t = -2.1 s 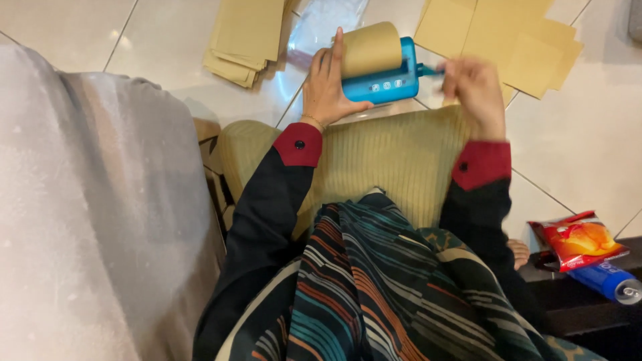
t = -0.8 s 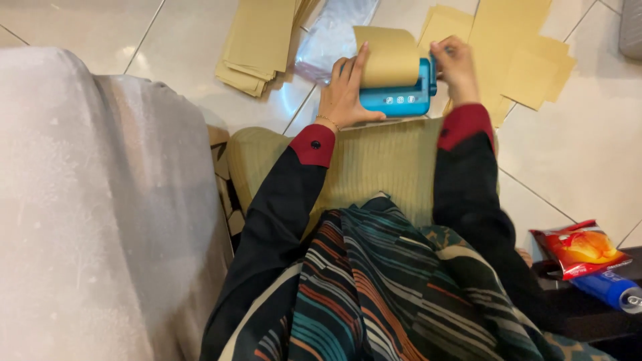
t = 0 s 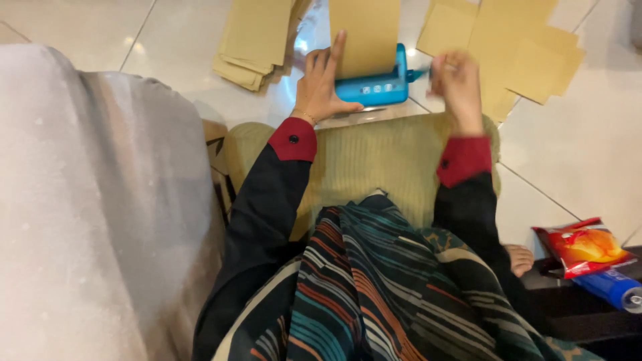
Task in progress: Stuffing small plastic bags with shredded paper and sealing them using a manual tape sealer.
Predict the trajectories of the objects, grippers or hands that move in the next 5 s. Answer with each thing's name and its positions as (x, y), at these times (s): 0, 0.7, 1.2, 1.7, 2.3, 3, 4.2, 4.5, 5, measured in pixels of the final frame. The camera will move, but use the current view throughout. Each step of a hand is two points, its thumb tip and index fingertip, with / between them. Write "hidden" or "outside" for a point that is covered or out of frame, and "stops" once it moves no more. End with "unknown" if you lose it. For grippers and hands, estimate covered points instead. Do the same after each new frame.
blue hand-crank shredder top: (371, 86) (370, 85) (369, 77) (370, 75) (366, 74) (367, 75) (367, 86) stops
brown paper sheet: (365, 36) (365, 54) (367, 70) hidden hidden hidden hidden hidden hidden
brown paper sheet: (505, 42) (505, 42) (505, 42) (505, 42) (492, 42) (489, 38) (374, 31) (360, 35) (360, 41)
left hand: (364, 109)/(341, 31) (361, 109)/(348, 37) (361, 106)/(354, 54) (363, 104)/(355, 54) (362, 104)/(352, 53) (363, 104)/(352, 54) (354, 64)/(343, 44) (347, 59)/(341, 51) (360, 62)/(332, 39)
right hand: (432, 55)/(435, 68) (419, 33)/(417, 36) (430, 41)/(432, 41) (466, 63)/(463, 71) (483, 76)/(480, 76) (467, 66)/(481, 77) (398, 37)/(398, 31) (391, 64)/(392, 59) (393, 65)/(393, 66)

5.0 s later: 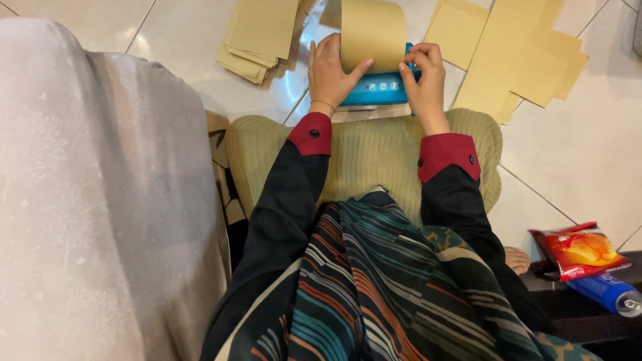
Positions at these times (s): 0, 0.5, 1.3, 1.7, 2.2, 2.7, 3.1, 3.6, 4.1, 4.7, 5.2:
blue hand-crank shredder top: (377, 86) (380, 83) (378, 87) (379, 84) (381, 83) (381, 84) (378, 79) (379, 76) (372, 76) (371, 68) (375, 71)
brown paper sheet: (373, 36) (370, 26) (371, 33) (372, 41) (372, 43) (374, 25) (376, 26) (380, 32) (375, 56) hidden hidden
left hand: (370, 59)/(343, 36) (374, 64)/(349, 15) (384, 81)/(355, 18) (388, 78)/(351, 12) (388, 76)/(350, 11) (387, 74)/(344, 9) (387, 75)/(351, 11) (387, 75)/(355, 13) (381, 74)/(352, 27) (380, 73)/(351, 43) (382, 77)/(358, 44)
right hand: (403, 63)/(403, 64) (393, 84)/(420, 79) (416, 43)/(422, 53) (423, 105)/(423, 103) (425, 98)/(424, 113) (424, 85)/(420, 94) (439, 14)/(434, 33) (439, 67)/(438, 62) (425, 90)/(427, 83) (425, 93)/(423, 94) (436, 34)/(429, 57)

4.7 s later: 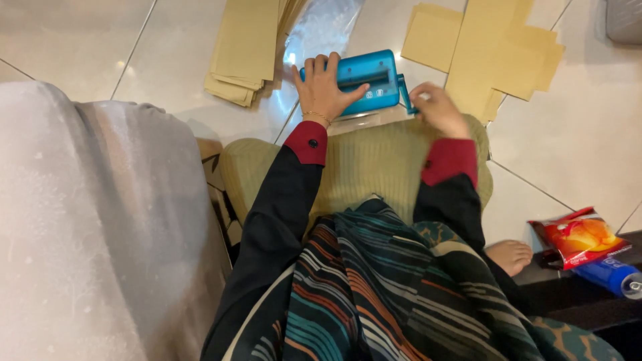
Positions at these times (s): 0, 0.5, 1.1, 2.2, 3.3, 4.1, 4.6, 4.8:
blue hand-crank shredder top: (359, 84) (364, 86) (361, 85) (366, 97) (366, 94) stops
brown paper sheet: (481, 50) (481, 50) (484, 37) (361, 46) (345, 50) (353, 60) (355, 47) (358, 46)
left hand: (368, 88)/(337, 62) (370, 92)/(344, 63) (341, 76)/(339, 57) (355, 77)/(339, 67) (377, 87)/(336, 33) (380, 95)/(346, 35) stops
right hand: (414, 102)/(412, 103) (419, 46)/(414, 67) (489, 66)/(484, 66) (389, 51)/(388, 52) (408, 126)/(403, 84) (425, 107)/(419, 95) (422, 107)/(425, 106) (435, 57)/(440, 63)

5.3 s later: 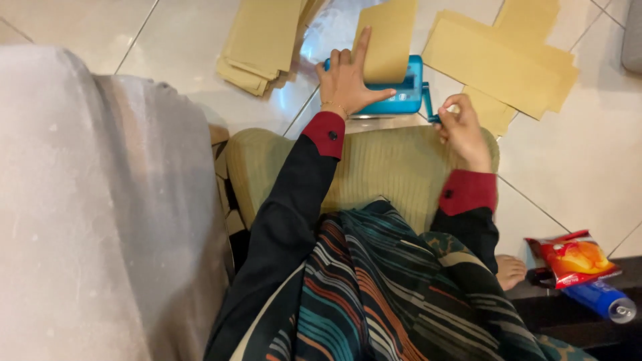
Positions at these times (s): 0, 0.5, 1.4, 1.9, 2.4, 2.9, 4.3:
blue hand-crank shredder top: (386, 91) (381, 82) (387, 75) (383, 73) (380, 93) (357, 96) (449, 39)
brown paper sheet: (386, 42) (380, 41) (387, 59) hidden hidden hidden hidden
left hand: (399, 91)/(370, 24) (395, 83)/(365, 15) (398, 85)/(367, 40) (397, 82)/(363, 45) (391, 97)/(361, 54) (317, 111)/(291, 87) (369, 102)/(356, 90)
right hand: (444, 112)/(443, 104) (425, 97)/(420, 92) (455, 64)/(458, 61) (438, 97)/(435, 96) (427, 69)/(430, 58) (370, 131)/(368, 65) (439, 77)/(484, 22)

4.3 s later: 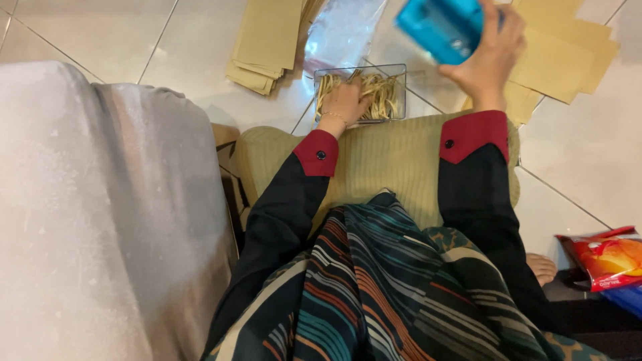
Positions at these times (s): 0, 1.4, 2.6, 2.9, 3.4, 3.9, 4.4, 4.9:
blue hand-crank shredder top: (444, 25) (453, 53) stops
small clear plastic bag: hidden hidden hidden (338, 32) (338, 32) (339, 33) (321, 37) (289, 138)
bunch of shredded brown paper: (369, 95) (368, 95) (358, 108) (348, 109) (356, 109) (358, 110) (354, 109) (346, 128)
left hand: (370, 97)/(358, 86) (368, 109)/(363, 85) (347, 101)/(347, 96) (301, 78)/(310, 73) (338, 80)/(341, 66) (323, 53)/(330, 46) (308, 35)/(308, 28) (299, 125)/(289, 116)
right hand: (438, 66)/(478, 4) (385, 69)/(389, 60) (339, 142)/(344, 116) (341, 141)/(347, 124) (346, 139)/(357, 124) (347, 140)/(355, 121) (343, 143)/(349, 108) (342, 171)/(350, 131)

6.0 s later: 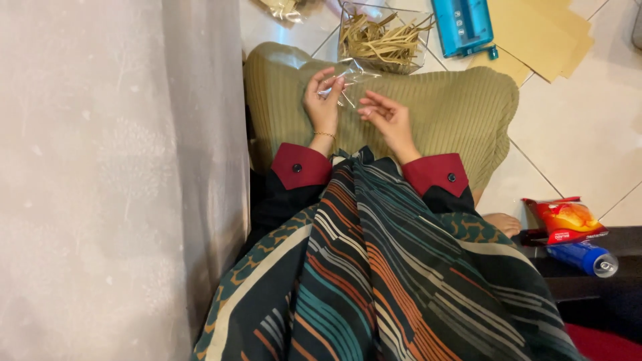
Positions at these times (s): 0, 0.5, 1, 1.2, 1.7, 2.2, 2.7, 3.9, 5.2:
small clear plastic bag: (349, 82) (351, 78) (342, 60) (340, 50) (316, 47) (312, 44) (319, 54) (314, 8) (355, 16)
bunch of shredded brown paper: (381, 42) (381, 42) (381, 42) (381, 42) (381, 42) (381, 42) (378, 41) (375, 58) (379, 58)
left hand: (342, 77)/(333, 70) (354, 83)/(346, 70) (361, 80)/(318, 42) (355, 69)/(301, 39) (324, 57)/(289, 33) (319, 62)/(284, 40) (322, 65)/(289, 43) (332, 19)/(286, 2) (367, 44)/outside
right hand: (365, 109)/(366, 91) (371, 85)/(366, 78) (373, 80)/(365, 66) (368, 78)/(357, 58) (360, 83)/(347, 75) (327, 43)/(315, 20) (355, 63)/(361, 21) (376, 57)/(375, 44) (381, 53)/(374, 32)

